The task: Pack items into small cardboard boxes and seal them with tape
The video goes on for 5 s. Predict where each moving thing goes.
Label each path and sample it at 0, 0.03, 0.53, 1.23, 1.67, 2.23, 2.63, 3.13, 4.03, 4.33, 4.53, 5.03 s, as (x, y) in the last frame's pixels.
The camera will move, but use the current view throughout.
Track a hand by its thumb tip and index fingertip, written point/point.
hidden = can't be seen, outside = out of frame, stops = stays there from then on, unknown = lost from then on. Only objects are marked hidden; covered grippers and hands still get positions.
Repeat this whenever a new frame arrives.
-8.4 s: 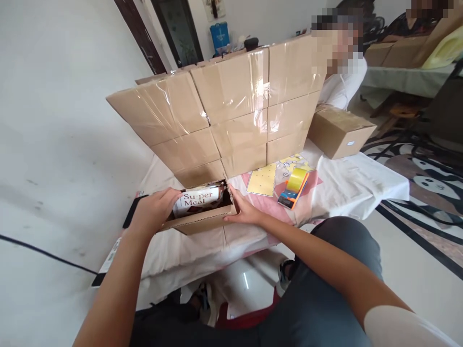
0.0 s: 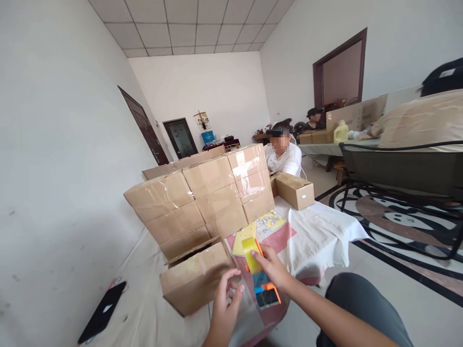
orange and blue tape dispenser: (260, 273) (260, 275) (257, 298) (253, 301) (254, 286) (258, 249) (263, 260) (267, 263) (263, 270) (263, 270) (264, 271) (264, 281)
left hand: (240, 283)/(239, 273) (240, 284)/(238, 272) (240, 293)/(230, 268) (245, 301)/(230, 272) (256, 295)/(260, 309) (264, 299)/(262, 332) (268, 301)/(270, 327) (269, 307)/(272, 328) (271, 313)/(272, 324) (271, 313)/(272, 329) (272, 314)/(272, 332) (280, 323)/(280, 338)
right hand: (250, 249)/(249, 257) (251, 250)/(249, 258) (248, 266)/(238, 276) (246, 278)/(235, 286) (257, 266)/(247, 274) (265, 227)/(260, 245) (267, 236)/(265, 250) (267, 238)/(266, 250) (262, 242)/(259, 251) (262, 243)/(259, 252) (263, 244)/(259, 251) (259, 247)/(258, 258)

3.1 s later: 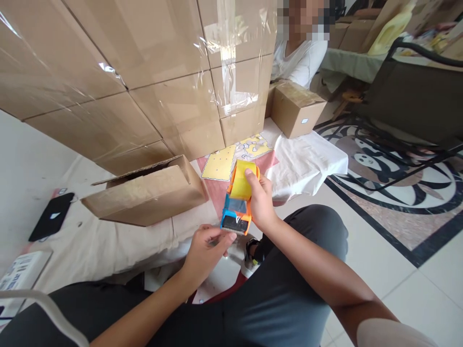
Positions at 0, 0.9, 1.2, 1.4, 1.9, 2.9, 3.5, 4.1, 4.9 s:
orange and blue tape dispenser: (240, 197) (230, 203) (230, 203) (231, 203) (226, 213) (242, 197) (227, 206) (233, 203) (231, 208)
left hand: (233, 233)/(232, 246) (234, 237)/(233, 242) (235, 237)/(232, 245) (235, 237)/(232, 247) (241, 245)/(239, 250) (246, 279)/(245, 287) (231, 237)/(223, 241) (228, 231)/(228, 244) (224, 230)/(225, 240)
right hand: (248, 167)/(242, 182) (239, 172)/(233, 180) (240, 173)/(233, 181) (241, 174)/(233, 181) (234, 177)/(230, 187) (251, 165)/(242, 171) (238, 172)/(234, 183) (242, 172)/(238, 182) (245, 174)/(239, 183)

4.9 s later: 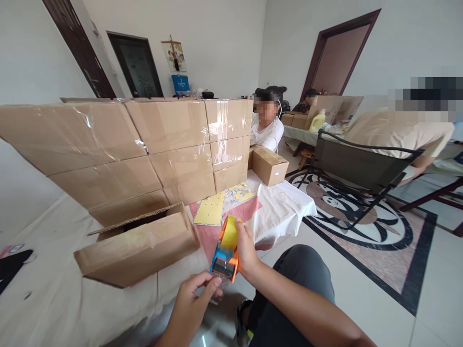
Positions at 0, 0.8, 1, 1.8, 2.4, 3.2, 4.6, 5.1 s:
orange and blue tape dispenser: (228, 249) hidden hidden (205, 265) (233, 220) (227, 225) stops
strip of clear tape: hidden hidden hidden hidden (97, 293) (140, 305) (145, 283) (153, 291)
left hand: (219, 276)/(219, 292) (216, 275)/(213, 284) (209, 271)/(203, 279) (202, 294)/(196, 296) (91, 288)/(126, 275) (144, 286)/(149, 277) (134, 276)/(144, 273) (128, 247)/(131, 215)

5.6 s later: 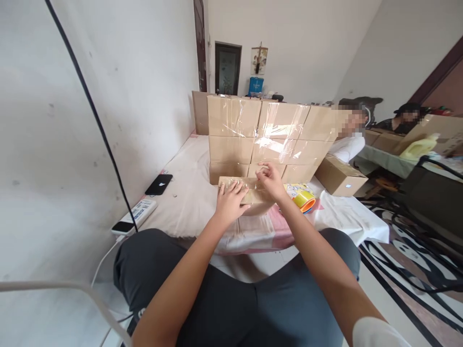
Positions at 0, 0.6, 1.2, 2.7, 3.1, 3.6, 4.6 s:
strip of clear tape: (255, 180) (248, 188) (251, 188) (251, 189) (247, 186) stops
right hand: (257, 174)/(258, 167) (253, 188)/(250, 188) (253, 193)/(255, 194) (271, 199)/(257, 190) (263, 238)/(257, 229) unknown

